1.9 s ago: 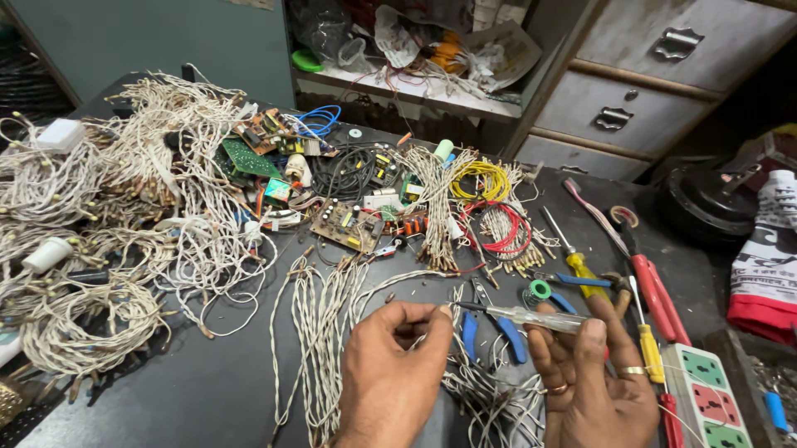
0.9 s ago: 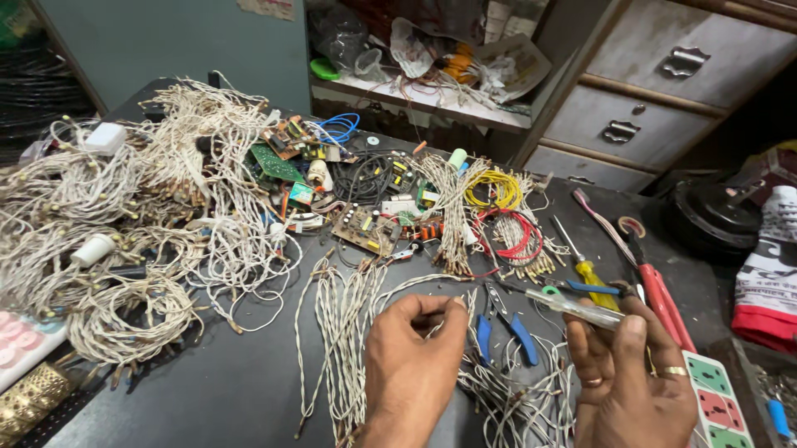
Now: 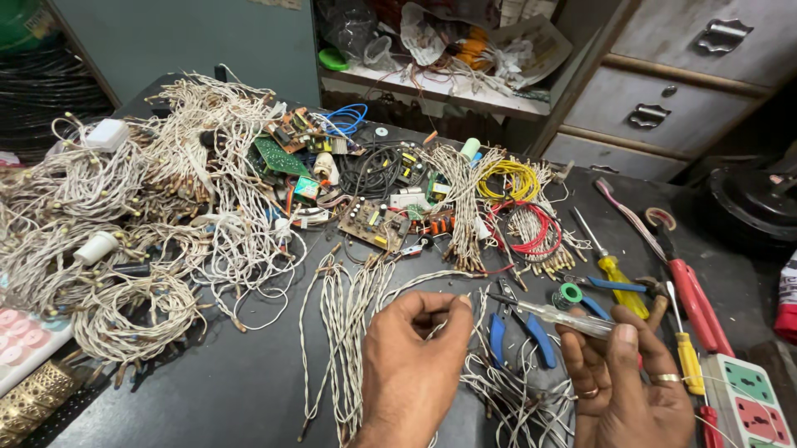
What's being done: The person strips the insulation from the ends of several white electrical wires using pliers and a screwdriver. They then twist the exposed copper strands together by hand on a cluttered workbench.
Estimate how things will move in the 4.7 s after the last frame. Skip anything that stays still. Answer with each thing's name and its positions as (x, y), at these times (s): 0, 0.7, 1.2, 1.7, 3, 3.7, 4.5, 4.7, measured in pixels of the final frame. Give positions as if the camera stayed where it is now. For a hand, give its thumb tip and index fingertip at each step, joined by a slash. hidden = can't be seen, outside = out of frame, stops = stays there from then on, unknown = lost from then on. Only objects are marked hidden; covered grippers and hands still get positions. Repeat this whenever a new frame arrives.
left hand: (466, 298)/(455, 306) (468, 300)/(456, 308) (469, 300)/(457, 308) (468, 299)/(456, 308) (470, 299)/(458, 307) (471, 299)/(461, 308) (471, 300)/(465, 312) (473, 305)/(470, 312)
right hand: (627, 335)/(616, 316) (624, 332)/(614, 317) (621, 332)/(610, 317) (620, 330)/(608, 316) (615, 329)/(604, 317) (610, 328)/(594, 315) (603, 329)/(585, 316) (600, 330)/(581, 317)

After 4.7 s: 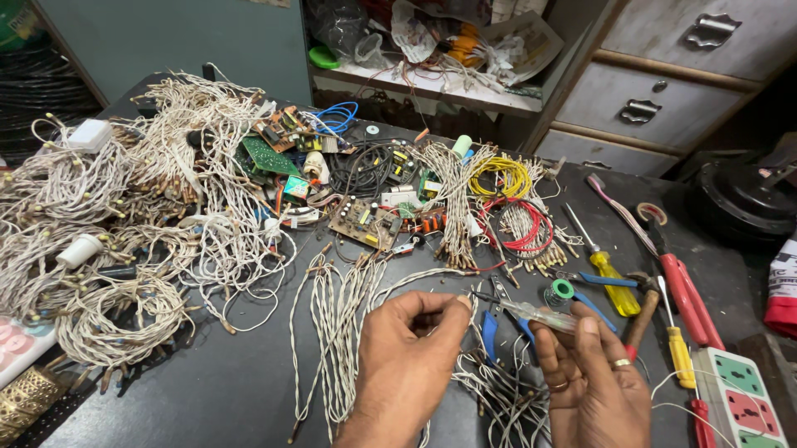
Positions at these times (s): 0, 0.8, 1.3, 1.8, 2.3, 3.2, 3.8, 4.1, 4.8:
clear-handled tester screwdriver: (542, 315) (544, 316) (619, 291) (632, 302) (623, 299) stops
loose white wire string: (496, 382) (496, 381) (499, 386) (503, 384) (481, 380) (486, 370) (482, 360) (480, 371) (476, 374)
left hand: (464, 303)/(462, 310) (465, 305)/(465, 311) (462, 303)/(463, 310) (465, 304)/(462, 307) (471, 312)/(468, 316) (448, 290)/(449, 294) (424, 272)/(420, 275) (413, 265)/(402, 265) (430, 289)/(425, 286)
right hand: (592, 326)/(573, 313) (589, 325)/(574, 313) (646, 316)/(655, 309) (628, 311)/(635, 304) (487, 341)/(479, 326) (550, 316)/(536, 308) (559, 311)/(551, 307) (539, 322)/(537, 315) (520, 330)/(519, 319)

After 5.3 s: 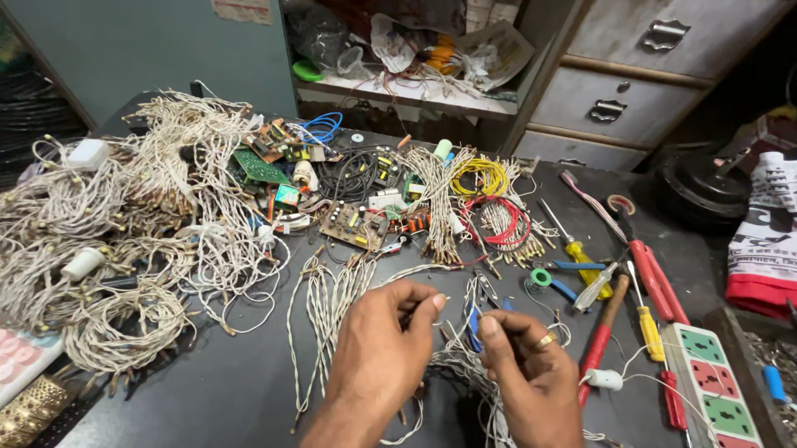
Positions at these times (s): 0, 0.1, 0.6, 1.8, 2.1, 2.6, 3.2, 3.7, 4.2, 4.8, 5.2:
loose white wire string: (463, 363) (464, 365) (463, 356) (474, 392) (477, 394) (473, 397) (462, 367) (474, 367) (470, 364) (474, 371) (476, 379)
left hand: (438, 299)/(431, 293) (447, 302)/(437, 301) (461, 315)/(458, 313) (472, 318)/(470, 319) (474, 319)/(475, 321) (473, 319)/(478, 321) (439, 290)/(437, 296) (462, 304)/(451, 303) (454, 312)/(451, 302) (462, 313)/(458, 313) (466, 323)/(463, 306)
right hand: (488, 329)/(485, 321) (483, 332)/(480, 324) (484, 331)/(479, 325) (488, 335)/(482, 331) (491, 335)/(484, 331) (490, 334)/(483, 333) (498, 330)/(492, 323) (504, 328)/(503, 320) (489, 330)/(493, 323) stops

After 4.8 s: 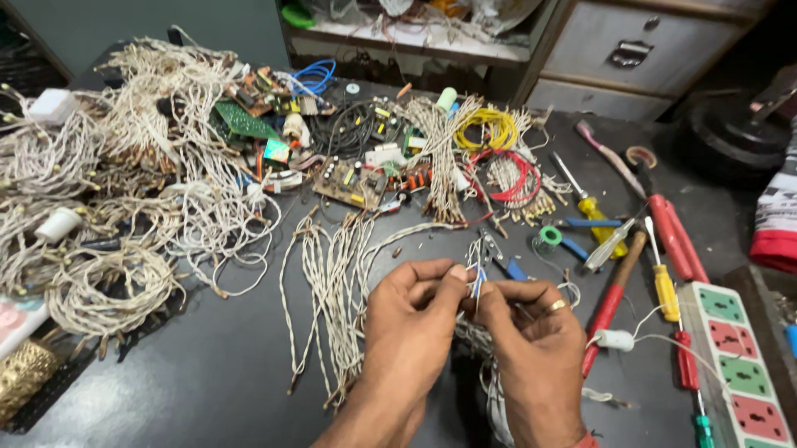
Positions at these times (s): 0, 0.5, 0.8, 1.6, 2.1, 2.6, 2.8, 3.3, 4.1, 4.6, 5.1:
left hand: (462, 273)/(459, 273) (467, 283)/(464, 265) (470, 281)/(470, 272) (475, 282)/(482, 282) (478, 284)/(481, 285) (480, 286)/(482, 286) (479, 286)/(482, 285) (479, 287)/(479, 283) (481, 288)/(483, 284) stops

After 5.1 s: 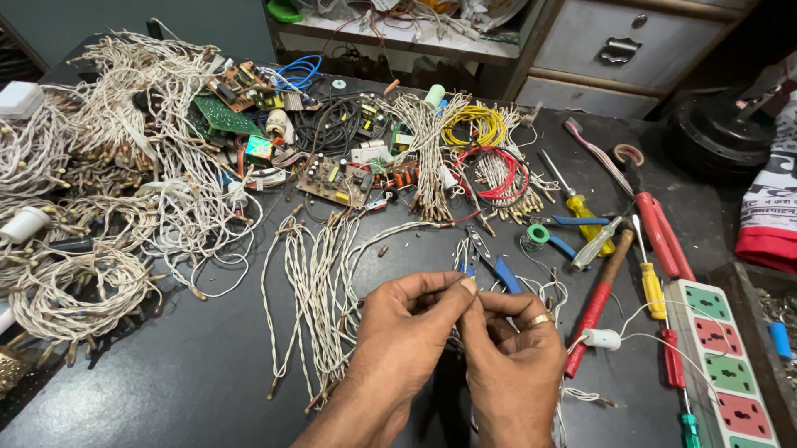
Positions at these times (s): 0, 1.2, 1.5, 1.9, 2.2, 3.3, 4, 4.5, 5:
red-handled pliers: (650, 212) (650, 212) (650, 212) (650, 212) (651, 215) (577, 301) (563, 286) stops
loose white wire string: (455, 340) (456, 338) (475, 333) (490, 335) (490, 332) (479, 345) stops
left hand: (467, 286)/(469, 289) (457, 284)/(460, 288) (462, 279)/(457, 286) (464, 286)/(459, 283) (467, 287)/(458, 285) (439, 274)/(433, 270) (440, 279)/(433, 268) (445, 289)/(436, 289) (454, 293)/(450, 302)
right hand: (469, 303)/(478, 301) (463, 316)/(470, 299) (503, 294)/(508, 282) (662, 196)/(668, 203) (627, 233)/(657, 240) (615, 327)/(598, 266) (595, 287)/(597, 241) (609, 288)/(609, 225) (606, 287)/(609, 227)

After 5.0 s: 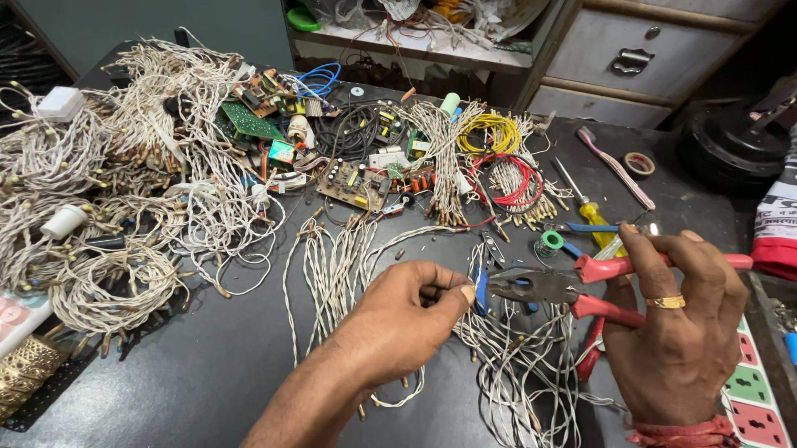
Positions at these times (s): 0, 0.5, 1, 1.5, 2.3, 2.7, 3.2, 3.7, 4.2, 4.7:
red-handled pliers: (585, 287) (581, 289) (577, 291) (577, 293) (563, 296) (561, 309) (569, 347) (551, 355) (557, 356) (541, 349)
loose white wire string: (498, 345) (498, 345) (498, 347) (498, 347) (497, 347) (496, 348) (498, 352) (493, 350) (492, 349) (482, 340)
left hand: (471, 295)/(465, 305) (472, 299)/(467, 303) (471, 302)/(466, 307) (471, 302)/(464, 306) (454, 292)/(448, 277) (447, 290)/(450, 274) (465, 288)/(471, 273) (468, 282)/(474, 265) (464, 277)/(468, 264) (454, 267)/(458, 255)
right hand: (621, 293)/(625, 234) (619, 290)/(622, 240) (616, 295)/(615, 243) (620, 298)/(610, 252) (591, 311)/(595, 259) (579, 343)/(582, 290) (550, 376)/(571, 367) (547, 424)/(572, 370) (564, 410)/(549, 370) (555, 364)/(517, 373)

